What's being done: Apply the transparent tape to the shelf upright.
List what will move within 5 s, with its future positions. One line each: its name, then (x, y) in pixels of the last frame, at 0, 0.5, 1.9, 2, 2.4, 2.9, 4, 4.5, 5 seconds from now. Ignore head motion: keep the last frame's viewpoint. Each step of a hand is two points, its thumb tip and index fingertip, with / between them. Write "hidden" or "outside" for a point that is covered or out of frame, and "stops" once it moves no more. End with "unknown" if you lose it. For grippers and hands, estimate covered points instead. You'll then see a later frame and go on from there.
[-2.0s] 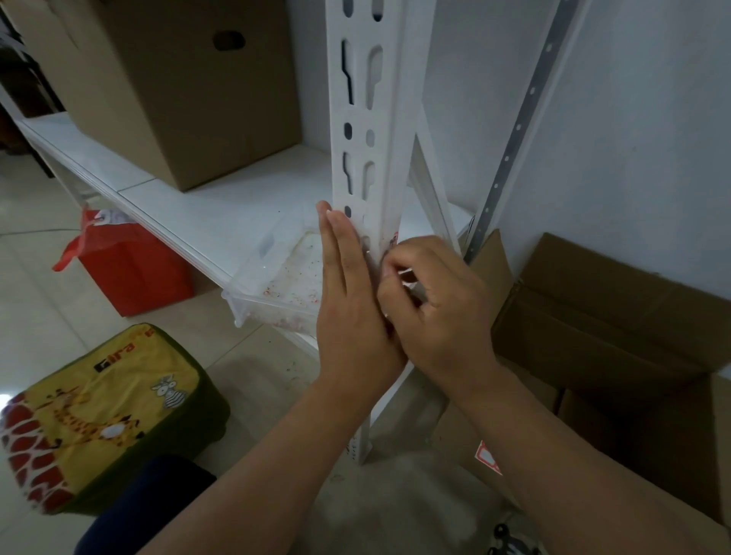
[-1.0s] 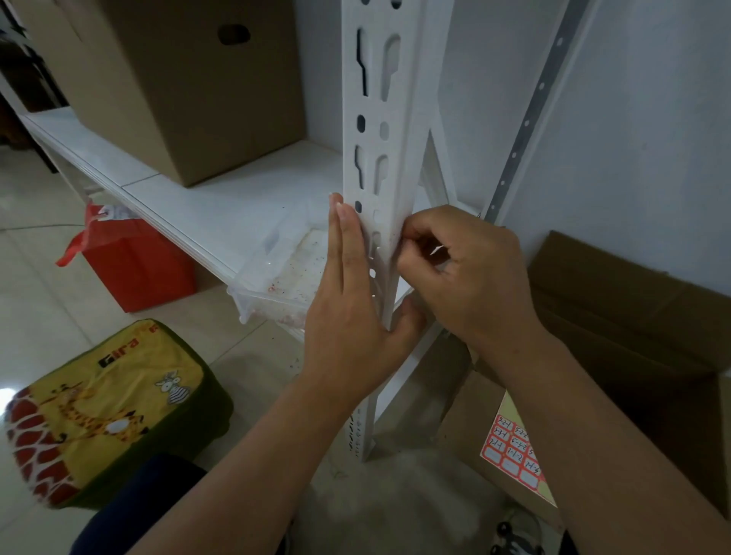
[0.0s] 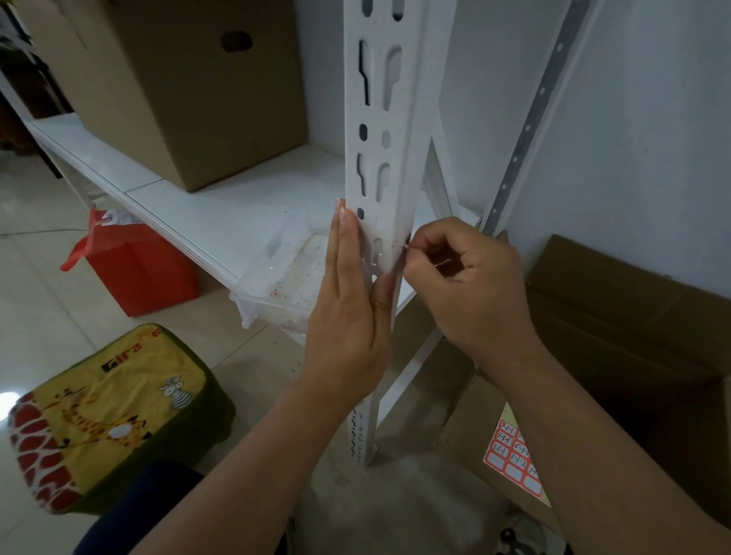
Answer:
small red-and-white sticker scrap: (407, 244) (405, 243) (409, 268) (404, 268) hidden hidden hidden hidden hidden
left hand: (397, 269)/(345, 205) (395, 266)/(343, 208) (402, 262)/(383, 270) (395, 255)/(378, 272) (341, 228)/(337, 269) (332, 276)/(319, 256) (374, 231)/(338, 189) (411, 291)/(352, 228) (406, 308)/(359, 223)
right hand: (407, 242)/(405, 244) (403, 242)/(403, 242) (445, 266)/(409, 271) (445, 264)/(409, 266) (441, 263)/(411, 267) (420, 260)/(417, 226) (428, 251)/(416, 234) (423, 255)/(415, 234) (429, 251)/(419, 231)

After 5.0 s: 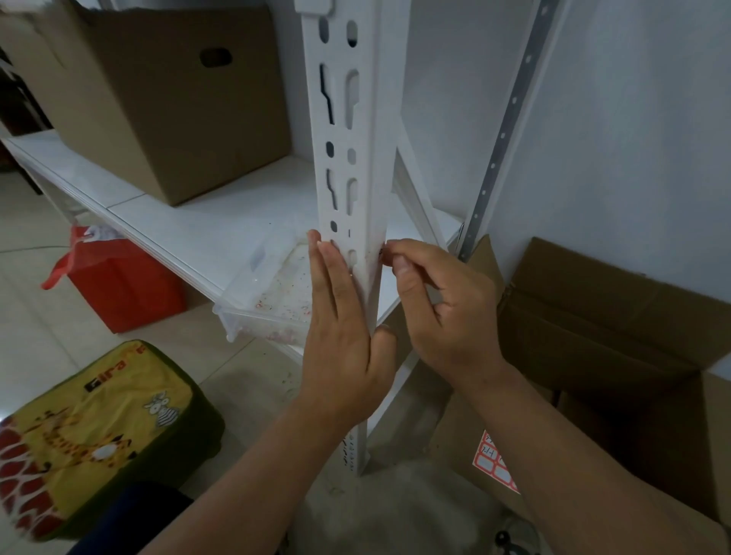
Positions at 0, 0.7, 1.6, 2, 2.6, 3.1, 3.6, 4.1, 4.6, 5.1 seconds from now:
left hand: (383, 317)/(333, 236) (386, 308)/(326, 241) (408, 305)/(318, 245) (427, 289)/(331, 245) (429, 301)/(341, 252) (385, 317)/(319, 237) (383, 309)/(318, 239) (377, 316)/(318, 242) (387, 317)/(343, 237) (386, 314)/(342, 237)
right hand: (403, 260)/(393, 241) (402, 257)/(389, 243) (389, 247)/(382, 246) (386, 248)/(381, 248) (383, 249)/(376, 246) (392, 250)/(382, 248) (387, 251)/(378, 243) (383, 255)/(374, 250) (384, 252)/(382, 236) (383, 257)/(387, 257)

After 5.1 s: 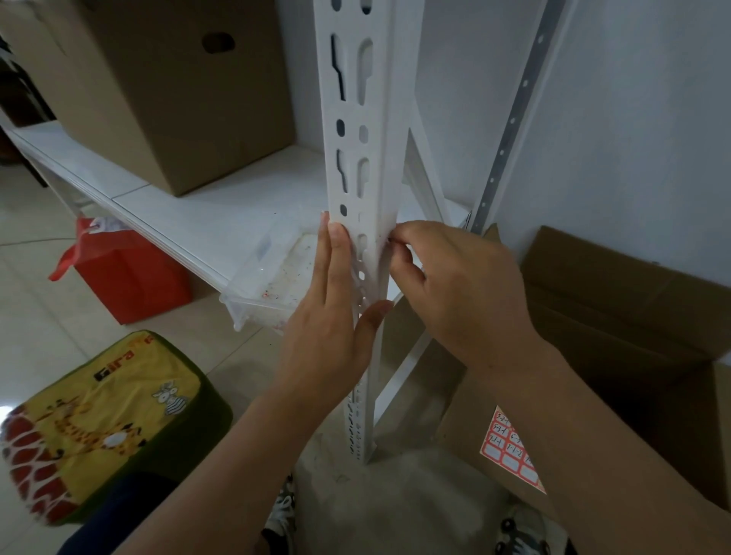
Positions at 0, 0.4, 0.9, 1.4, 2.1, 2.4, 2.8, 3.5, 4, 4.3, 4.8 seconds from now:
small red-and-white sticker scrap: (389, 239) (390, 239) (391, 240) (402, 240) (403, 266) (385, 271) hidden hidden hidden hidden hidden
left hand: (396, 301)/(351, 221) (397, 299)/(353, 220) (389, 296)/(334, 220) (390, 290)/(342, 218) (399, 259)/(383, 258) (374, 260)/(361, 279) (301, 228)/(298, 256) (322, 249)/(327, 230) (407, 284)/(327, 215) (399, 279)/(324, 214) (399, 278)/(322, 216)
right hand: (393, 242)/(397, 242) (391, 229)/(388, 232) (393, 242)/(393, 238) (414, 235)/(405, 238) (428, 273)/(394, 275) (405, 275)/(374, 276) (406, 249)/(396, 232) (405, 258)/(397, 236) (404, 253)/(398, 231) (406, 253)/(397, 235) (405, 246)/(396, 235)

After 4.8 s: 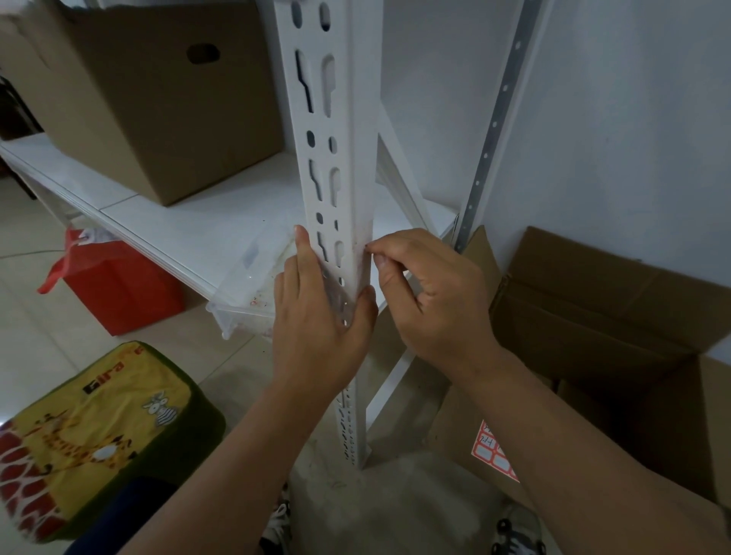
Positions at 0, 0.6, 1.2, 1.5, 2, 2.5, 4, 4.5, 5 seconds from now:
left hand: (379, 283)/(303, 224) (378, 285)/(315, 228) (377, 282)/(312, 229) (375, 282)/(306, 225) (378, 283)/(314, 229) (376, 279)/(306, 225) (379, 288)/(307, 220) (370, 272)/(360, 252) (320, 261)/(336, 280)
right hand: (382, 252)/(374, 241) (371, 250)/(366, 240) (372, 244)/(368, 234) (372, 244)/(366, 235) (373, 247)/(365, 244) (376, 245)/(365, 239) (389, 245)/(379, 244) (392, 275)/(378, 274) (377, 280)/(370, 278)

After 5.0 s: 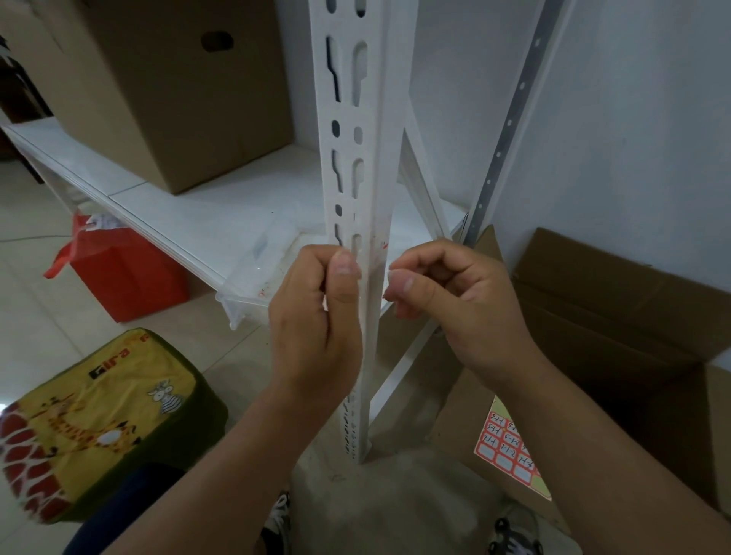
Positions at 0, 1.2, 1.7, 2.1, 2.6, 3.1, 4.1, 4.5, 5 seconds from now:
left hand: (339, 253)/(354, 273) (309, 240)/(301, 273) (310, 243)/(306, 268) (314, 231)/(340, 248) (338, 245)/(363, 265) (339, 245)/(361, 273) stops
right hand: (396, 274)/(387, 272) (405, 267)/(394, 270) (394, 271)/(388, 263) (395, 251)/(390, 236) (390, 254)/(387, 243) (387, 250)/(386, 242) (388, 245)/(377, 257) stops

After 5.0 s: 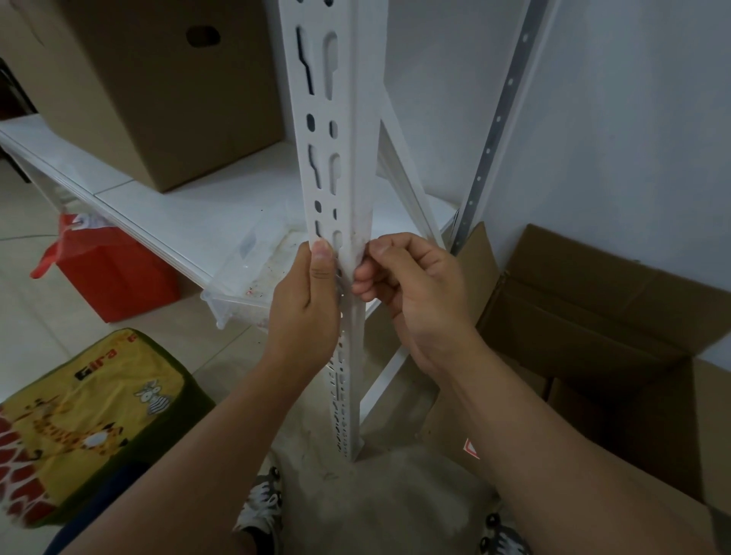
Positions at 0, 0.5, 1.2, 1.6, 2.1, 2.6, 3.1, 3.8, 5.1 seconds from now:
left hand: (317, 246)/(345, 271) (319, 248)/(343, 270) (318, 243)/(344, 268) (322, 247)/(342, 273) (319, 245)/(342, 272) (320, 243)/(346, 266) (318, 243)/(342, 270) (340, 256)/(309, 216) (357, 276)/(353, 289)
right hand: (374, 245)/(362, 257) (370, 247)/(359, 259) (374, 252)/(362, 264) (376, 245)/(364, 248) (376, 249)/(362, 257) (372, 244)/(365, 244) (369, 242)/(366, 242) (404, 249)/(394, 254) (366, 282)/(398, 279)

